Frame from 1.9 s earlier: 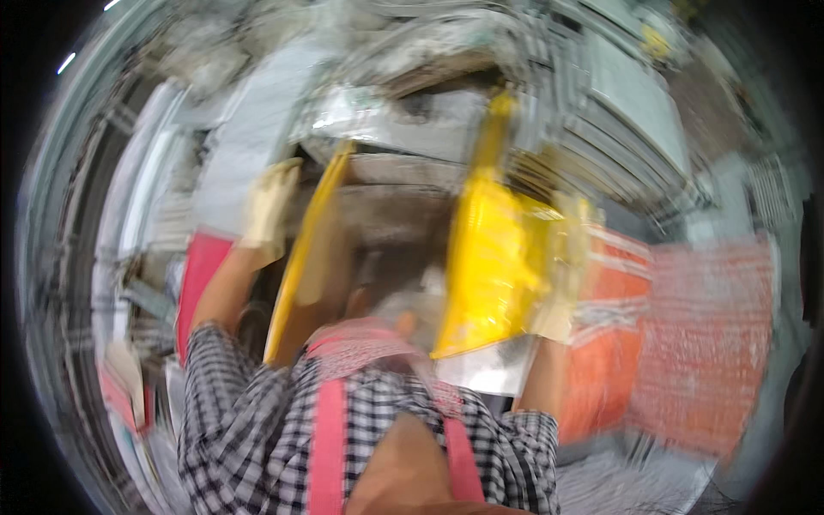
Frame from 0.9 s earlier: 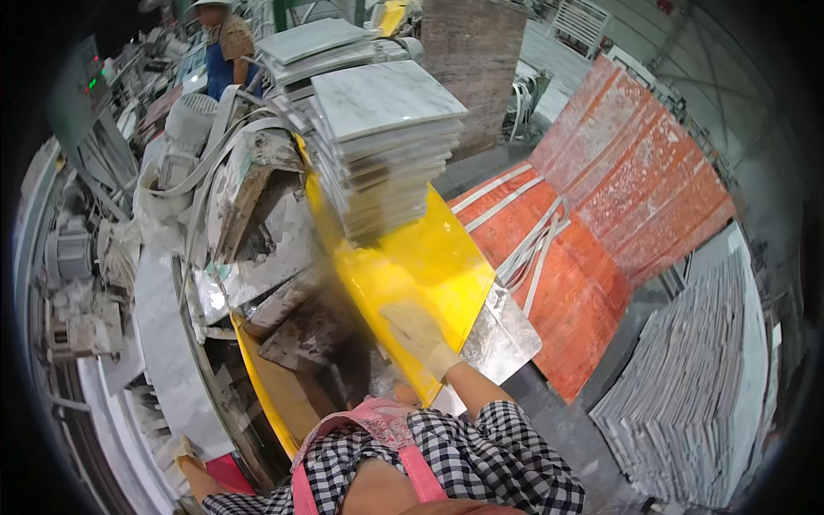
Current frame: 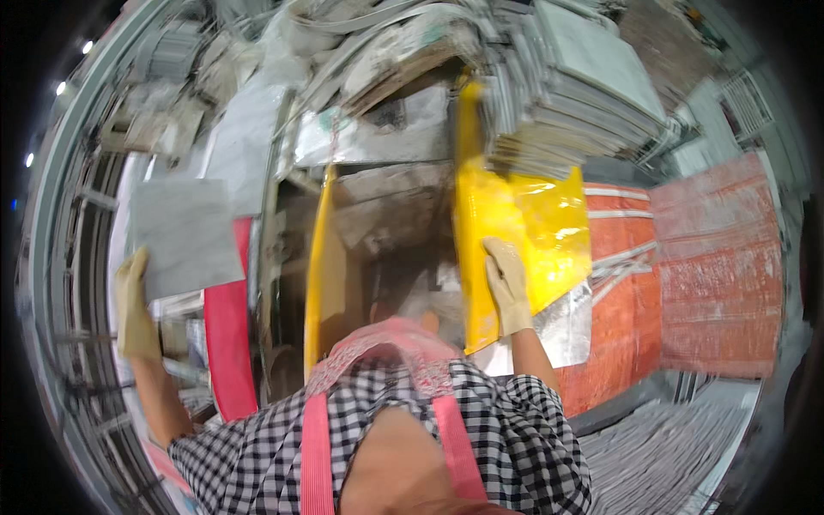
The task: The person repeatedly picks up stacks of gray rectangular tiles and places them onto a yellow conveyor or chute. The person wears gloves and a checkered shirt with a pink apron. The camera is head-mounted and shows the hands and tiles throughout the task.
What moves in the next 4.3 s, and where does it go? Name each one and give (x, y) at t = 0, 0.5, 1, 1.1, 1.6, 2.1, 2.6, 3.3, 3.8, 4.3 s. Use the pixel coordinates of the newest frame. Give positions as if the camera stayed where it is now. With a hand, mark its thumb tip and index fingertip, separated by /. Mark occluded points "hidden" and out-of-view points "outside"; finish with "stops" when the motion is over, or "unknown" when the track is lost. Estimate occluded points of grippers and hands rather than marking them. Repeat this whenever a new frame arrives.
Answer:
gray marble tile: (187, 236) (536, 7) (600, 48) (605, 57) (568, 26) (568, 26) (568, 26) (568, 26) (568, 26) (527, 24)
gray marble tile: (245, 180) (245, 180) (245, 180) (245, 180) (245, 180) (239, 204) (222, 190) outside outside (584, 16)
left hand: (143, 246)/(152, 245) outside (555, 16)/(545, 23) (481, 1)/(470, 11) (205, 233)/(212, 238) (205, 215)/(211, 217) (189, 204)/(194, 196) (205, 47)/(214, 58) outside (502, 1)/(506, 3)
right hand: (492, 259)/(489, 244) (677, 135)/(673, 115) (652, 81)/(643, 74) (657, 84)/(649, 77) (675, 85)/(669, 75) (709, 114)/(704, 91) (704, 135)/(702, 116) (632, 74)/(627, 58) (597, 33)/outside (615, 56)/(618, 32)

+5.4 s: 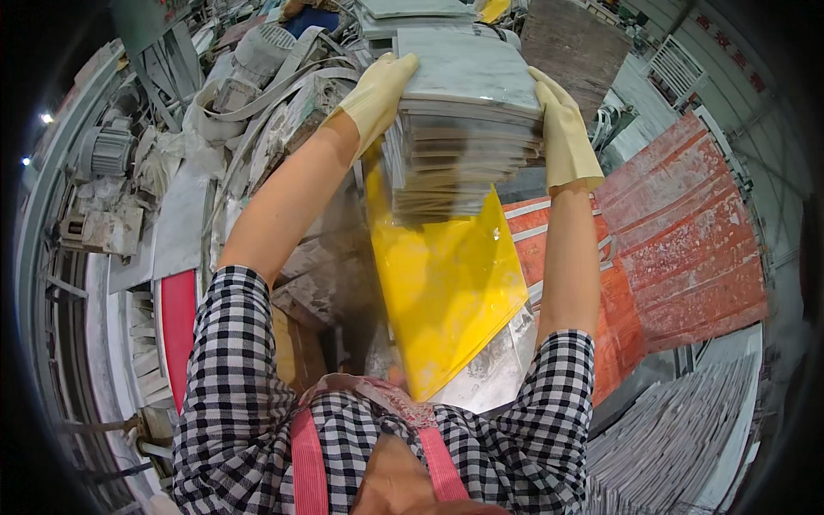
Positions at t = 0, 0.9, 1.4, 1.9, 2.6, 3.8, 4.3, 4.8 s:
left hand: (417, 60)/(411, 62) (279, 132)/(289, 122) (261, 241)/(273, 236) (271, 281)/(285, 278) (260, 302)/(275, 295) (264, 308)/(278, 302) (249, 308)/(263, 303) (243, 317)/(256, 311)
right hand: (540, 81)/(529, 70) (595, 92)/(602, 73) (447, 100)/(445, 65) (457, 84)/(454, 60) (473, 72)/(479, 44) (449, 73)/(462, 59) (451, 69)/(465, 59) (477, 53)/(488, 35)

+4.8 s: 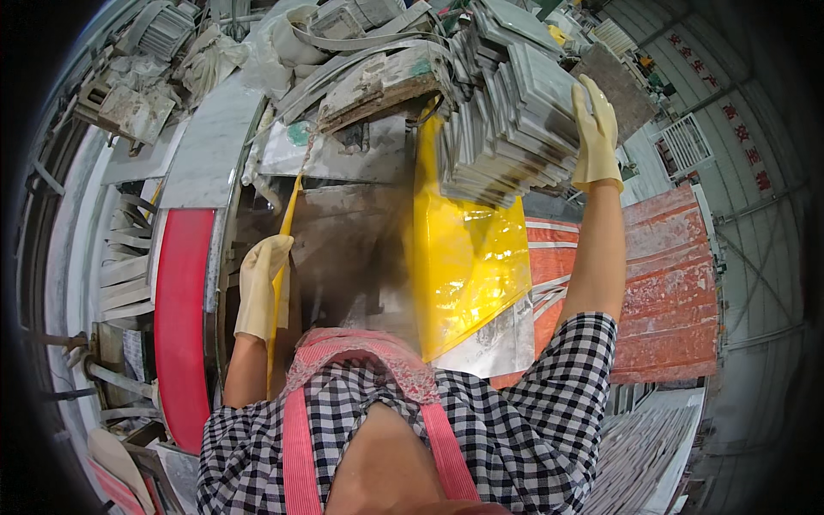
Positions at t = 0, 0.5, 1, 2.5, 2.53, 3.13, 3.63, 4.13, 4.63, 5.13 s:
left hand: (270, 238)/(283, 237) (222, 220)/(234, 215) (221, 214)/(204, 199) (221, 216)/(204, 206) stops
right hand: (573, 87)/(581, 77) (481, 203)/(478, 198) (456, 262)/(464, 244) stops

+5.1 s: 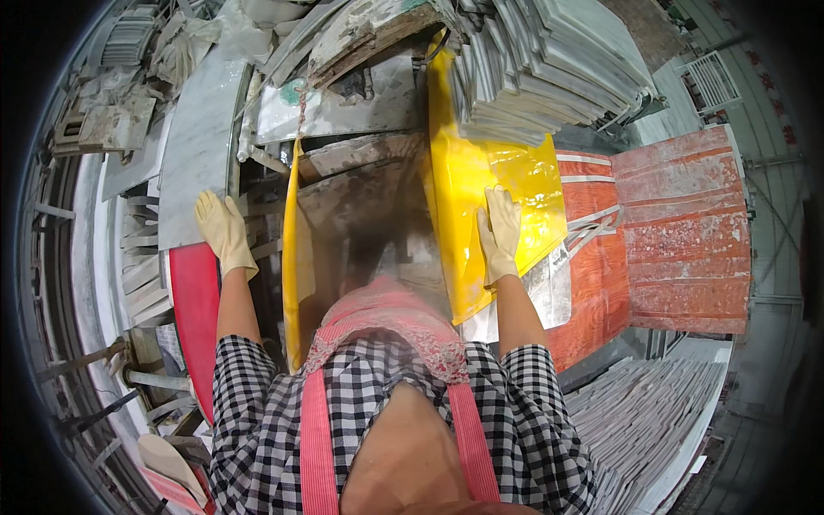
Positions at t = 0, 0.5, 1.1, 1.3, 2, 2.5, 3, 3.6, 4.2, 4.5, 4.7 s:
left hand: (225, 197)/(207, 191) (229, 200)/(209, 193) (229, 204)/(208, 198) (229, 206)/(208, 200) (229, 212)/(208, 206) (231, 215)/(208, 209) (231, 218)/(206, 213) (227, 220)/(202, 216) (225, 225)/(200, 219) stops

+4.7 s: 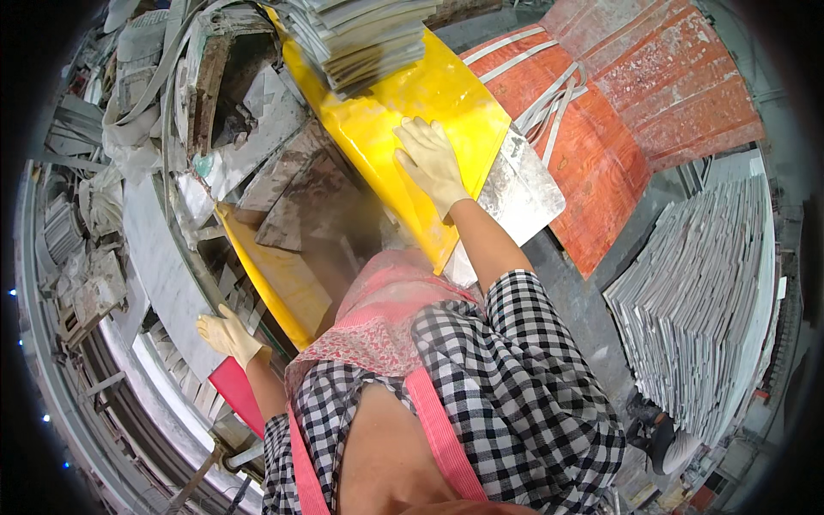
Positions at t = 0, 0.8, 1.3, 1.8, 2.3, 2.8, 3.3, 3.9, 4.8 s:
left hand: (219, 306)/(202, 316) (226, 310)/(206, 320) (232, 310)/(211, 321) stops
right hand: (401, 152)/(400, 130) (405, 153)/(404, 130) (410, 153)/(407, 129) (416, 148)/(411, 127) stops

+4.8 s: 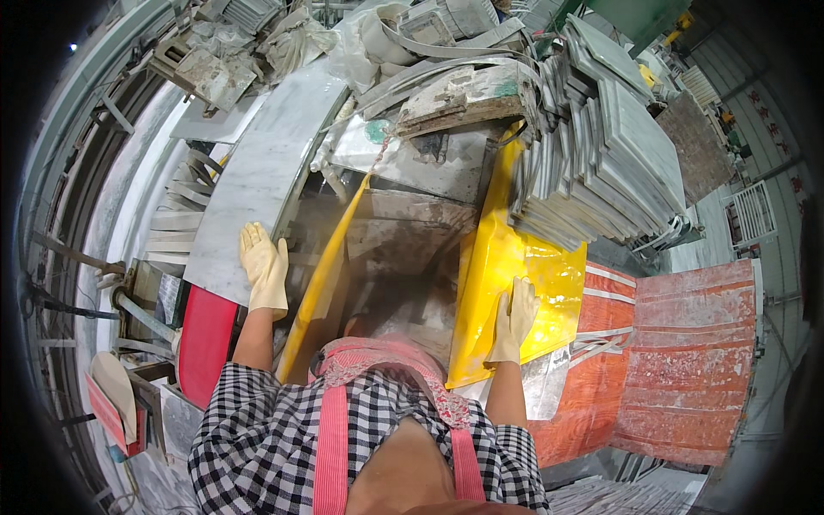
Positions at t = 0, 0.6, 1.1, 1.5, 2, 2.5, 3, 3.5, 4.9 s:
left hand: (279, 241)/(255, 223) (280, 240)/(255, 223) (280, 240)/(255, 223) (281, 242)/(255, 223) (281, 243)/(256, 226) (280, 244)/(255, 227) (280, 246)/(254, 229) (278, 248)/(252, 230) (256, 262)/(231, 239)

